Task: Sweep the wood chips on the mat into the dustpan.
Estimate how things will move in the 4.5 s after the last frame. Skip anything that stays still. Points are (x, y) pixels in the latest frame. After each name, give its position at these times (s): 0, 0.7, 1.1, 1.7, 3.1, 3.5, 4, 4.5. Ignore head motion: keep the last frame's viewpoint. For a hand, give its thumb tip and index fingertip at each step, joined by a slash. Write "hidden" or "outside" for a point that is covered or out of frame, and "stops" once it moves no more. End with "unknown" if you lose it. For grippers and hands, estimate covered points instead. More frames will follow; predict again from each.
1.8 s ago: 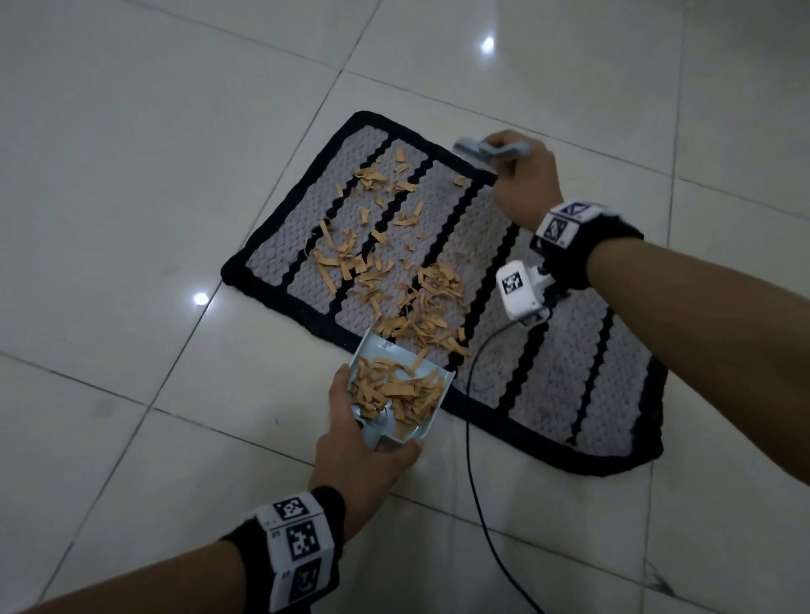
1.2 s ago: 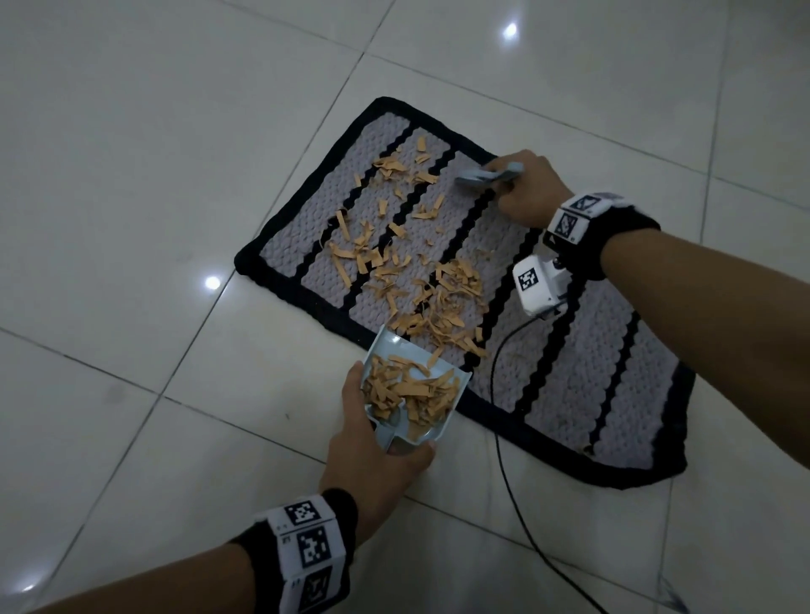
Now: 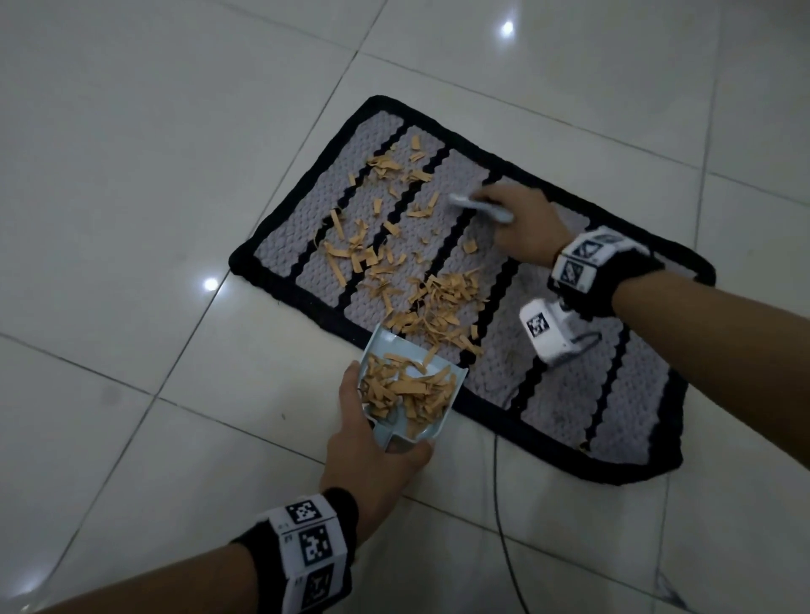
small light blue hand brush: (478, 206) (455, 290) (428, 290) (421, 304) (413, 376) (436, 344) (459, 339) (455, 336)
tan wood chips: (413, 279) (417, 302) (429, 318) (429, 338) (400, 405) (416, 401) stops
right hand: (499, 226)/(475, 202) (473, 310)/(452, 277) (450, 292)/(411, 293) (441, 304)/(404, 315) (426, 394)/(409, 366) (443, 349)/(424, 338) (470, 341)/(446, 342) (471, 335)/(443, 343)

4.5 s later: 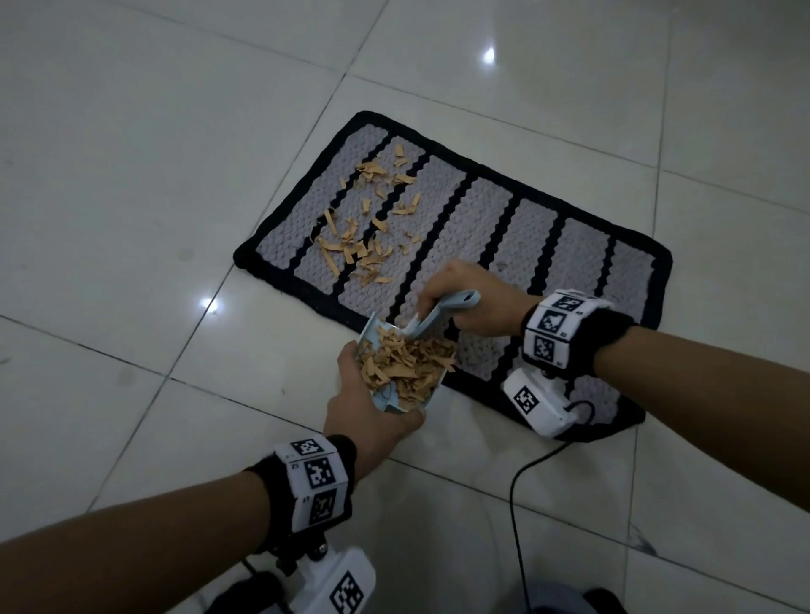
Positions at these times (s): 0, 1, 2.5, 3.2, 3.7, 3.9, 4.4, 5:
light blue dustpan: (404, 366) (393, 364) (388, 368) (394, 369) (397, 368) (397, 368) (385, 363) (393, 369)
small light blue hand brush: (437, 313) (397, 365) (433, 319) (474, 303) (480, 307) (443, 323) (398, 356) (420, 322)
tan wood chips: (404, 362) (381, 371) (388, 370) (397, 368) (399, 365) (397, 366) (379, 370) (392, 372)
left hand: (424, 404)/(362, 338) (427, 410)/(371, 340) (405, 419)/(351, 340) (413, 415)/(353, 340) (414, 412)/(357, 338) (415, 412)/(358, 338) (420, 417)/(355, 341) (411, 413)/(351, 340)
right hand: (451, 311)/(425, 319) (415, 386)/(401, 352) (437, 342)/(450, 299) (491, 299)/(477, 287) (479, 318)/(483, 279) (450, 346)/(448, 328) (413, 381)/(405, 347) (432, 336)/(422, 325)

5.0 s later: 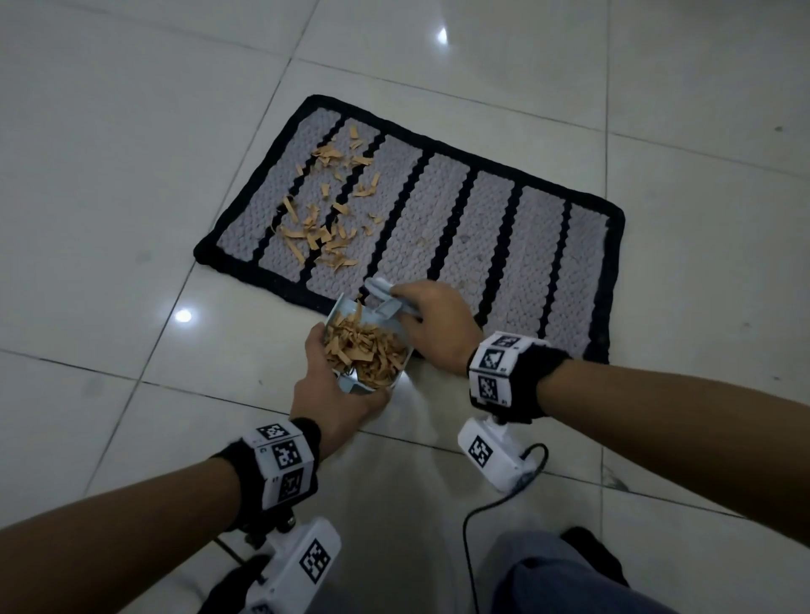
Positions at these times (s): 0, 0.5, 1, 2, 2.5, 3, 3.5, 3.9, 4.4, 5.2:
light blue dustpan: (367, 347) (361, 343) (373, 348) (426, 371) (425, 370) (381, 368) (417, 357) (412, 364) (407, 362) (360, 349)
small light blue hand brush: (389, 299) (376, 357) (424, 301) (526, 323) (531, 313) (407, 276) (570, 293) (461, 309) (485, 297) (497, 282)
tan wood chips: (366, 351) (351, 357) (371, 355) (420, 379) (420, 379) (376, 374) (411, 364) (407, 372) (401, 370) (355, 356)
left hand: (388, 387)/(323, 324) (391, 387)/(325, 324) (395, 390)/(330, 324) (435, 427)/(387, 334) (434, 424)/(387, 338) (401, 414)/(336, 340) (430, 407)/(375, 327) (426, 415)/(373, 336) (421, 413)/(366, 334) (378, 396)/(315, 326)
right hand: (401, 311)/(391, 301) (389, 376)/(380, 337) (430, 310)/(423, 304) (515, 324)/(533, 337) (520, 317)/(532, 331) (408, 288)/(431, 298) (564, 301)/(578, 316) (453, 319)/(479, 333) (487, 308)/(502, 320) (491, 274)/(506, 297)

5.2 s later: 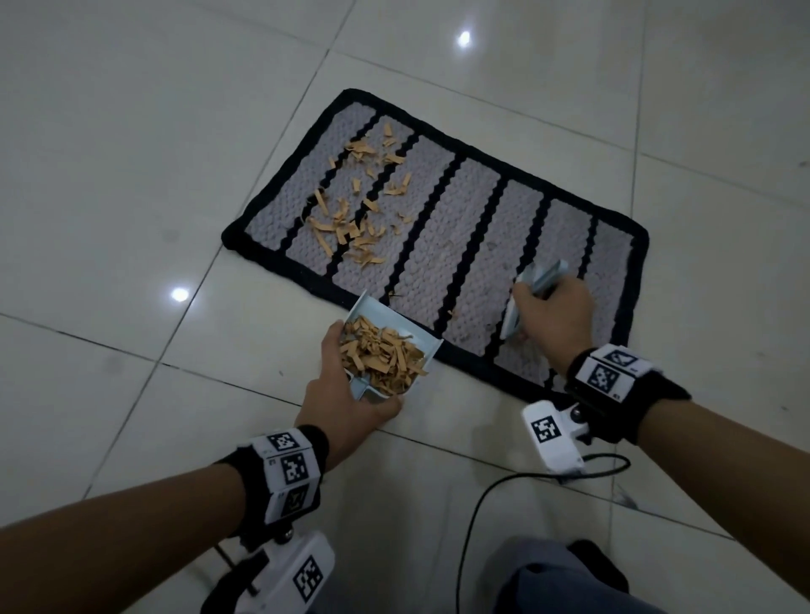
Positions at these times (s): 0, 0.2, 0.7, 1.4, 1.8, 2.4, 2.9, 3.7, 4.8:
light blue dustpan: (386, 348) (390, 352) (392, 363) (383, 362) (391, 363) (430, 375) (436, 372) (430, 360) (389, 357)
small light blue hand brush: (526, 292) (522, 293) (517, 279) (429, 265) (446, 263) (561, 326) (568, 285) (580, 280) (415, 267)
tan wood chips: (381, 354) (385, 360) (387, 371) (378, 371) (386, 371) (424, 382) (430, 379) (423, 366) (384, 364)
left hand: (402, 396)/(343, 321) (405, 402)/(346, 324) (406, 413)/(349, 334) (400, 414)/(340, 336) (404, 416)/(350, 337) (439, 433)/(393, 347) (451, 427)/(394, 342) (439, 415)/(396, 330) (404, 411)/(349, 328)
right hand: (521, 284)/(534, 308) (513, 294)/(527, 317) (516, 274)/(523, 279) (422, 276)/(442, 282) (438, 252)/(443, 264) (553, 311)/(566, 337) (569, 268)/(567, 291) (574, 275)/(573, 277) (407, 264)/(414, 259)

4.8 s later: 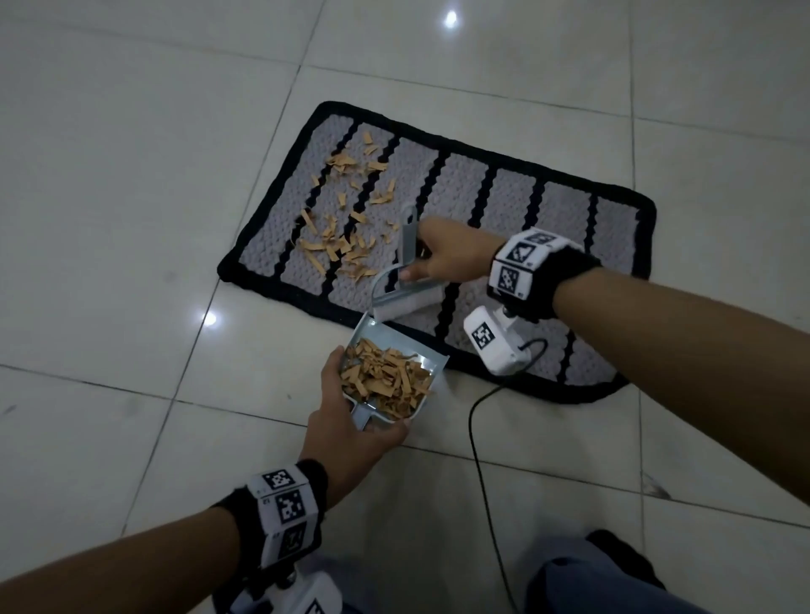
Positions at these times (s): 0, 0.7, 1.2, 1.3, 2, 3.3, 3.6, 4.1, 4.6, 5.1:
light blue dustpan: (390, 371) (354, 337) (327, 295) (328, 303) (315, 330) (341, 371) (354, 378) (356, 332) stops
small light blue hand brush: (406, 276) (391, 140) (324, 141) (322, 151) (298, 205) (393, 291) (411, 281) (386, 148) (363, 133) (362, 154)
tan wood chips: (385, 379) (350, 344) (325, 302) (325, 310) (311, 336) (335, 378) (348, 384) (352, 340) stops
left hand: (410, 424)/(347, 346) (374, 388)/(311, 323) (357, 334)/(287, 283) (356, 343)/(287, 290) (341, 374)/(268, 318) (358, 430)/(298, 349) (368, 432)/(311, 354) (375, 387)/(313, 317) (379, 383)/(316, 321) (377, 388)/(318, 322)
right hand: (397, 274)/(405, 267) (387, 134)/(392, 140) (338, 138)/(333, 133) (337, 153)/(333, 143) (320, 196)/(299, 199) (401, 286)/(400, 291) (417, 278)/(419, 285) (398, 153)/(389, 147) (380, 136)/(370, 133) (375, 152)/(357, 154)

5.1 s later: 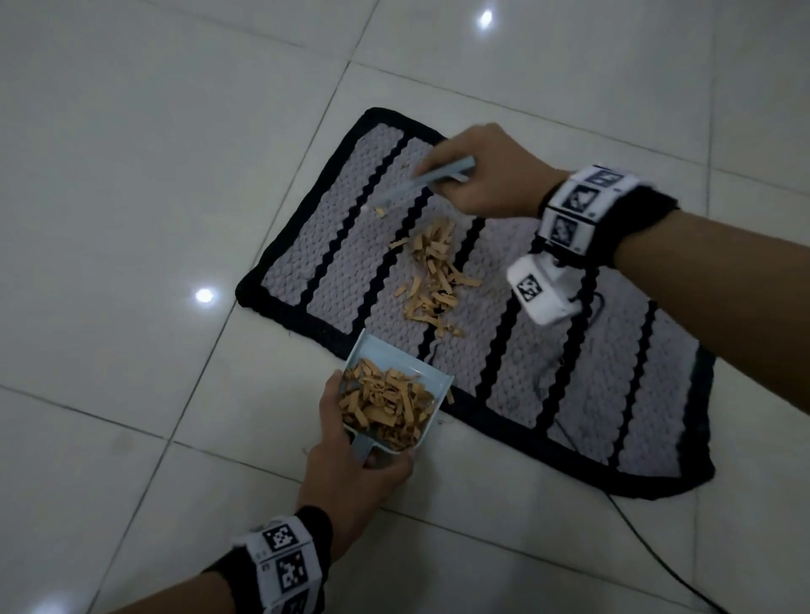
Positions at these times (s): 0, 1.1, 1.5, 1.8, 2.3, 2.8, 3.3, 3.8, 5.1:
light blue dustpan: (392, 394) (383, 395) (388, 403) (406, 402) (388, 404) (399, 409) (401, 408) (400, 408) (417, 420)
small light blue hand brush: (421, 184) (398, 193) (468, 271) (463, 203) (410, 176) (460, 284) (468, 164) (443, 230) (522, 237)
tan wood chips: (386, 403) (377, 403) (382, 411) (399, 410) (383, 412) (393, 417) (395, 416) (393, 416) (412, 428)
left hand: (410, 459)/(347, 371) (402, 460)/(337, 371) (406, 469)/(342, 376) (422, 469)/(362, 375) (407, 467)/(342, 376) (415, 475)/(353, 380) (417, 475)/(355, 380) (416, 473)/(355, 379) (429, 491)/(373, 390)
right hand: (437, 183)/(414, 182) (422, 187)/(398, 185) (507, 280)/(475, 275) (485, 202)/(464, 197) (424, 188)/(428, 190) (514, 300)/(468, 287) (486, 178)/(478, 178) (470, 227)/(460, 232) (547, 232)/(528, 231)

